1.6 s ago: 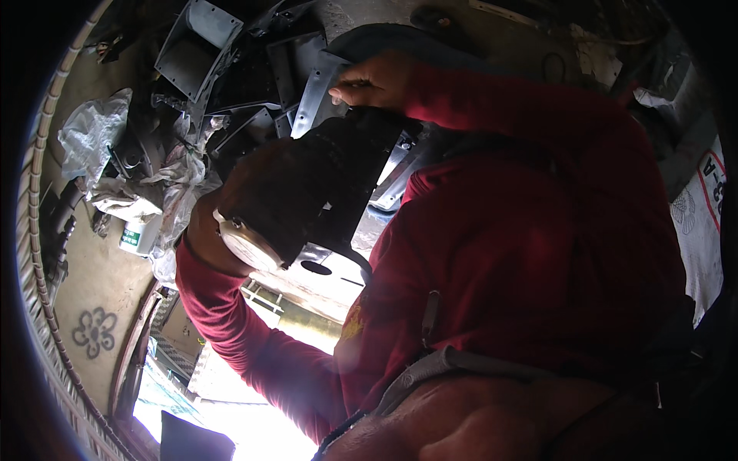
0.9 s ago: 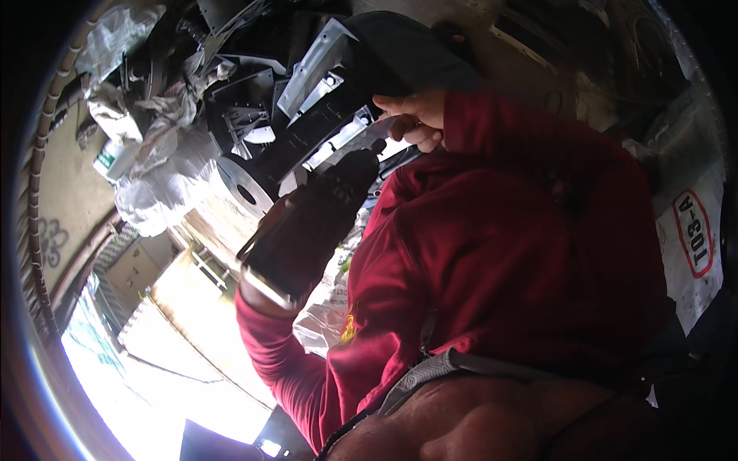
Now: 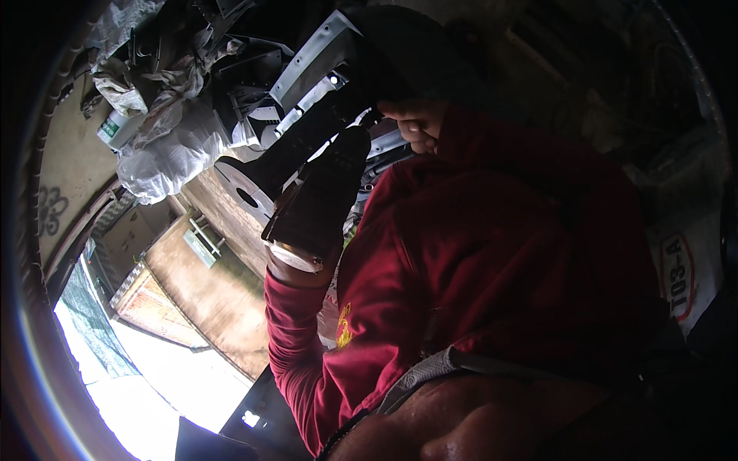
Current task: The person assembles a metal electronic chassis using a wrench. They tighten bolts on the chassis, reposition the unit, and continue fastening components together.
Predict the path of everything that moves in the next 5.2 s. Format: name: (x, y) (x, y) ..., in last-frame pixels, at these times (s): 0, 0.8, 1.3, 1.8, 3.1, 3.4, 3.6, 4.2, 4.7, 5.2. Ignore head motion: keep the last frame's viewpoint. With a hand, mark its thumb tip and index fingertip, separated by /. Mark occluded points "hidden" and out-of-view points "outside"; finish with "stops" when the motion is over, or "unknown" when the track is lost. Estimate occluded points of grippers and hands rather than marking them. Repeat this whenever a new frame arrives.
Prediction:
black cordless drill: (317, 202) (324, 208) (340, 201) (331, 172) (377, 151) hidden hidden hidden hidden hidden
black horn-shaped chassis assembly: (306, 127) (314, 126) (330, 104) (331, 131) (290, 80) (349, 98) (340, 105) (339, 121) (342, 116) (314, 135)
left hand: (328, 220)/(320, 187) (346, 220)/(341, 201) (357, 240)/(353, 208) (341, 184)/(328, 186) (370, 159)/(382, 161) (305, 120)/(309, 106) (252, 128)/(274, 92) (246, 149)/(284, 139) (246, 144)/(285, 133) (288, 173)/(286, 170)
right hand: (380, 107)/(388, 124) (394, 111)/(396, 130) (404, 89)/(401, 115) (344, 117)/(305, 74) (315, 86)/(278, 105) (390, 100)/(358, 117) (390, 113)/(350, 119) (356, 124)/(336, 112) (358, 116)/(339, 106) (329, 107)/(325, 116)

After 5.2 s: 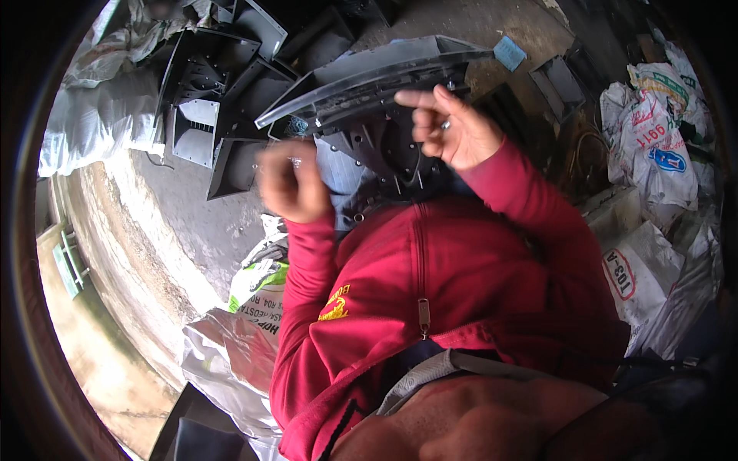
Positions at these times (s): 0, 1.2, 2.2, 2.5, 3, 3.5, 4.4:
black horn-shaped chassis assembly: (378, 115) (378, 98) (382, 101) (384, 100) (385, 102) stops
left hand: (305, 152)/(304, 147) (369, 117)/(369, 100) (384, 147)/(373, 112) (388, 149)/(373, 112) (383, 148)/(372, 116) (382, 147)/(363, 114) (389, 142)/(381, 117)
right hand: (442, 91)/(399, 101) (396, 131)/(393, 107) stops

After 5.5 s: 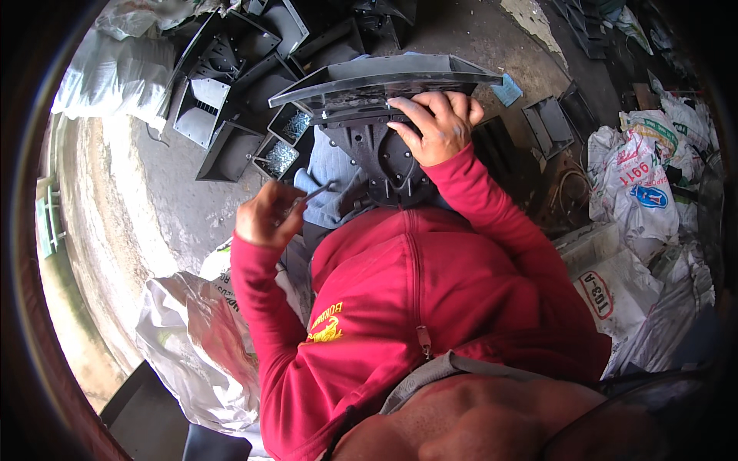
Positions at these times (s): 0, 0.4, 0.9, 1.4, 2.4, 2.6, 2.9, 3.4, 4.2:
black horn-shaped chassis assembly: (381, 115) (379, 110) (385, 100) (385, 95) (380, 99) (379, 95) stops
silver combination wrench: (307, 197) (288, 183) (353, 152) (331, 136) (305, 142) (345, 153) (363, 148) (359, 153) (387, 145)
left hand: (298, 203)/(294, 194) (306, 166)/(315, 162) (377, 130)/(373, 123) (361, 128)/(360, 118) (343, 124)/(342, 121) (372, 128)/(366, 121) (382, 122)/(379, 111) (381, 128)/(376, 119) (396, 126)/(395, 112)

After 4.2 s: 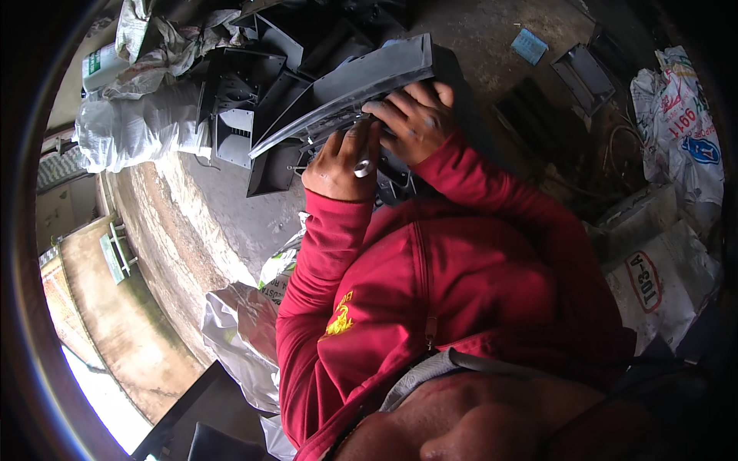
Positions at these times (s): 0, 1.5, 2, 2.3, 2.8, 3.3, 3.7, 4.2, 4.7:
silver combination wrench: (366, 154) (342, 168) (288, 179) (337, 174) (297, 175) (330, 168) (310, 171) (298, 162) (353, 166)
left hand: (371, 133)/(364, 121) (358, 140)/(348, 133) (297, 152)/(316, 146) (353, 142)/(346, 133) (304, 146)/(317, 138) (345, 136)/(344, 132) (328, 146)/(329, 140) (289, 152)/(304, 146) (361, 137)/(350, 129)

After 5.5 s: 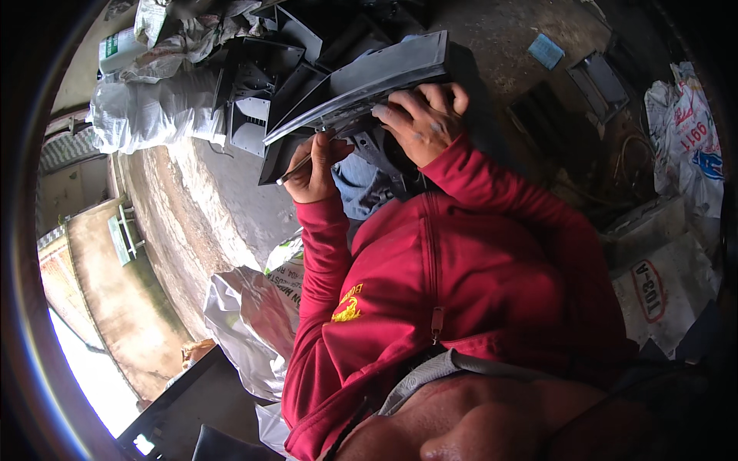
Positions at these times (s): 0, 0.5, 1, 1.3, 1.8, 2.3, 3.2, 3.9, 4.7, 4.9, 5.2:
black horn-shaped chassis assembly: (363, 101) (380, 100) (381, 87) (378, 86) (383, 87) (378, 89) (381, 89) (380, 98) (378, 92) stops
silver combination wrench: (302, 161) (303, 167) (380, 129) (366, 129) (379, 134) (375, 133) (377, 139) (287, 176) (364, 156) (377, 152) (328, 148)
left hand: (314, 141)/(325, 135) (324, 140)/(333, 140) (376, 131)/(379, 103) (363, 132)/(364, 107) (385, 132)/(378, 102) (383, 134)/(376, 104) (381, 136)/(378, 103) (325, 149)/(329, 139) (385, 126)/(376, 115) (390, 123)/(382, 111) (344, 121)/(358, 121)
right hand: (390, 126)/(379, 110) (413, 116)/(394, 98) (407, 118)/(395, 87) (405, 122)/(393, 88) (407, 119)/(393, 89) (407, 122)/(389, 92) (410, 124)/(389, 94) (406, 124)/(385, 95) (400, 126)/(387, 98) (396, 122)/(381, 95) (397, 127)/(387, 97)

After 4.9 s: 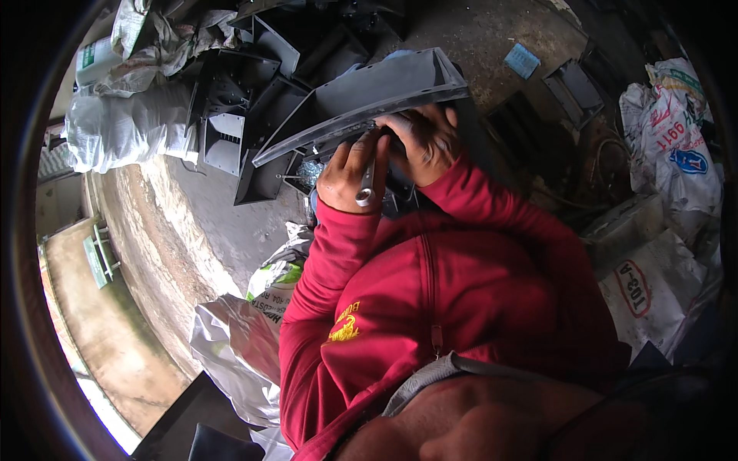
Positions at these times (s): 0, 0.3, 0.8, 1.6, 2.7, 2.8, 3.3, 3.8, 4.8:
silver combination wrench: (369, 175) (316, 170) (356, 181) (312, 184) (357, 181) (371, 172) (317, 190) (307, 173) (314, 180)
left hand: (382, 145)/(374, 132) (333, 142)/(345, 141) (375, 147)/(365, 138) (336, 152)/(339, 145) (369, 149)/(365, 138) (375, 148)/(374, 136) (342, 155)/(336, 146) (339, 144)/(340, 138) (344, 148)/(342, 143)

